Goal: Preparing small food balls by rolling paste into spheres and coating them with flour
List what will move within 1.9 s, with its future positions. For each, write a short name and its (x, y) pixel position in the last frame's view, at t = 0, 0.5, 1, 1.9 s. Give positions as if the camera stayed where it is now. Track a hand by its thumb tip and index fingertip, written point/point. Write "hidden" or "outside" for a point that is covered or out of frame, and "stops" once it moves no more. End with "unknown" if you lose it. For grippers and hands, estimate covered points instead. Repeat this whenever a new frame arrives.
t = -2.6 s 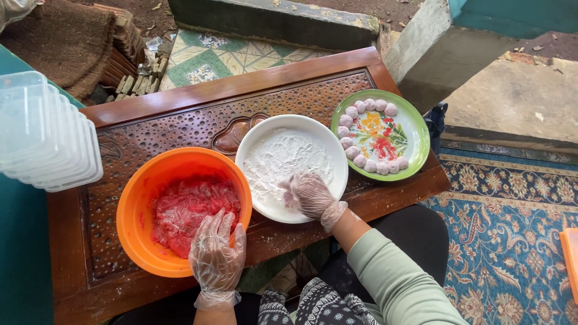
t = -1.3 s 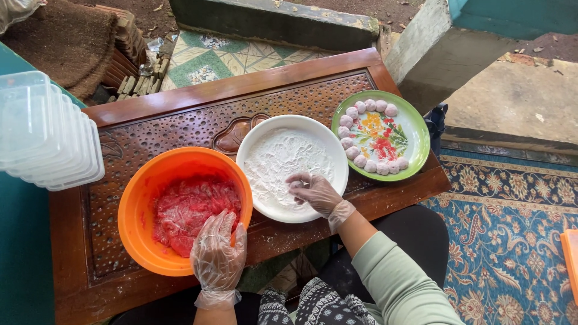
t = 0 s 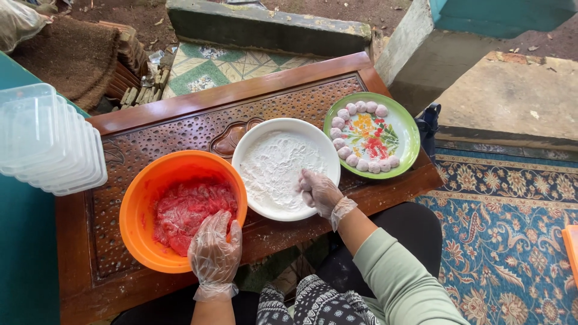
left hand: (231, 222)/(227, 213) (232, 228)/(227, 222) (233, 231)/(230, 225) (234, 232)/(230, 228)
right hand: (300, 170)/(299, 182) (308, 175)/(300, 183) (297, 184)/(295, 183) (301, 182)/(297, 177)

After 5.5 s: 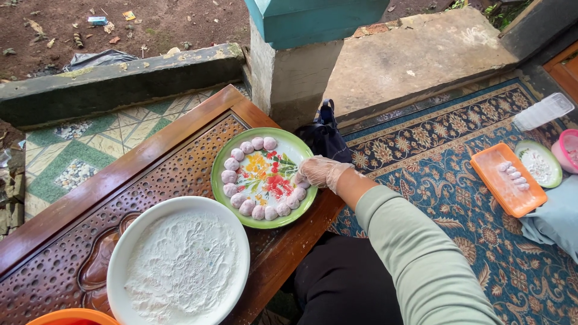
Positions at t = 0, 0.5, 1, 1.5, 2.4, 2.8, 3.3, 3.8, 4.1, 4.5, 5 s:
right hand: (298, 181)/(299, 179) (295, 172)/(303, 173) (175, 265)/(186, 238) outside outside outside outside outside outside outside outside

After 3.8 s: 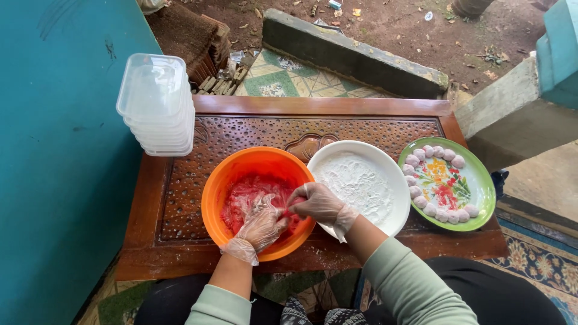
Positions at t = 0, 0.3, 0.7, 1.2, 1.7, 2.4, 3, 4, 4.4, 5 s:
piece of red dough: (289, 211) (290, 216) (299, 209) (311, 198) (399, 196) (372, 215) (343, 222) (295, 207) (303, 199) (295, 209)
left hand: (288, 223)/(288, 218) (289, 223)/(291, 208) (290, 226)/(293, 218) (292, 225)/(290, 222) (308, 205)/(309, 195) (375, 220)/(371, 208) (351, 228)/(344, 216) (271, 210)/(272, 208) (289, 216)/(289, 207) (282, 216)/(286, 202)
right hand: (290, 212)/(285, 206) (290, 233)/(282, 215) (284, 225)/(283, 220) (299, 214)/(297, 208) (386, 212)/(391, 189) (388, 227)/(377, 191) (344, 235)/(337, 218) (317, 196)/(309, 192) (317, 189)/(318, 186) (317, 207)/(307, 192)

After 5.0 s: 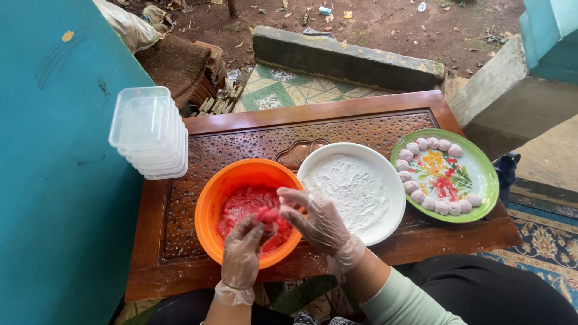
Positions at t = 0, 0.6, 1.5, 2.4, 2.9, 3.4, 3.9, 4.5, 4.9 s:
piece of red dough: (268, 216) (272, 220) (281, 213) (276, 218) (264, 219) (234, 217) (231, 213) (237, 213) (253, 215)
left hand: (260, 224)/(264, 210) (282, 227)/(279, 220) (260, 223)/(265, 220) (273, 232)/(267, 205) (259, 224)/(266, 219) (228, 215)/(228, 213) (218, 214)/(226, 211) (226, 213)/(231, 211) (247, 215)/(253, 210)
right hand: (283, 213)/(277, 199) (275, 221)/(269, 219) (293, 204)/(283, 207) (276, 221)/(271, 206) (276, 218)/(268, 210) (278, 219)/(279, 215) (270, 227)/(277, 225) (271, 207)/(269, 201) (267, 216)/(259, 210)

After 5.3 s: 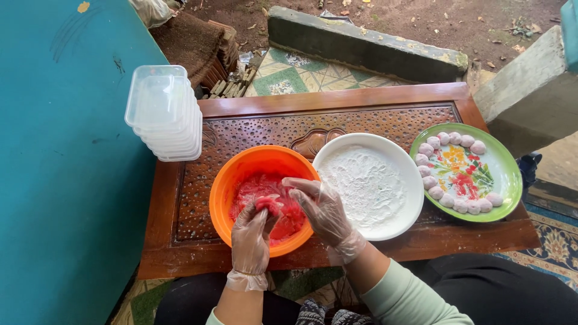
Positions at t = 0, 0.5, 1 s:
piece of red dough: (268, 206) (277, 205) (281, 211)
left hand: (267, 211)/(268, 201) (276, 212)/(279, 203) (286, 219)/(286, 208)
right hand: (291, 195)/(281, 185) (280, 213)/(279, 197) (281, 215)/(278, 210)

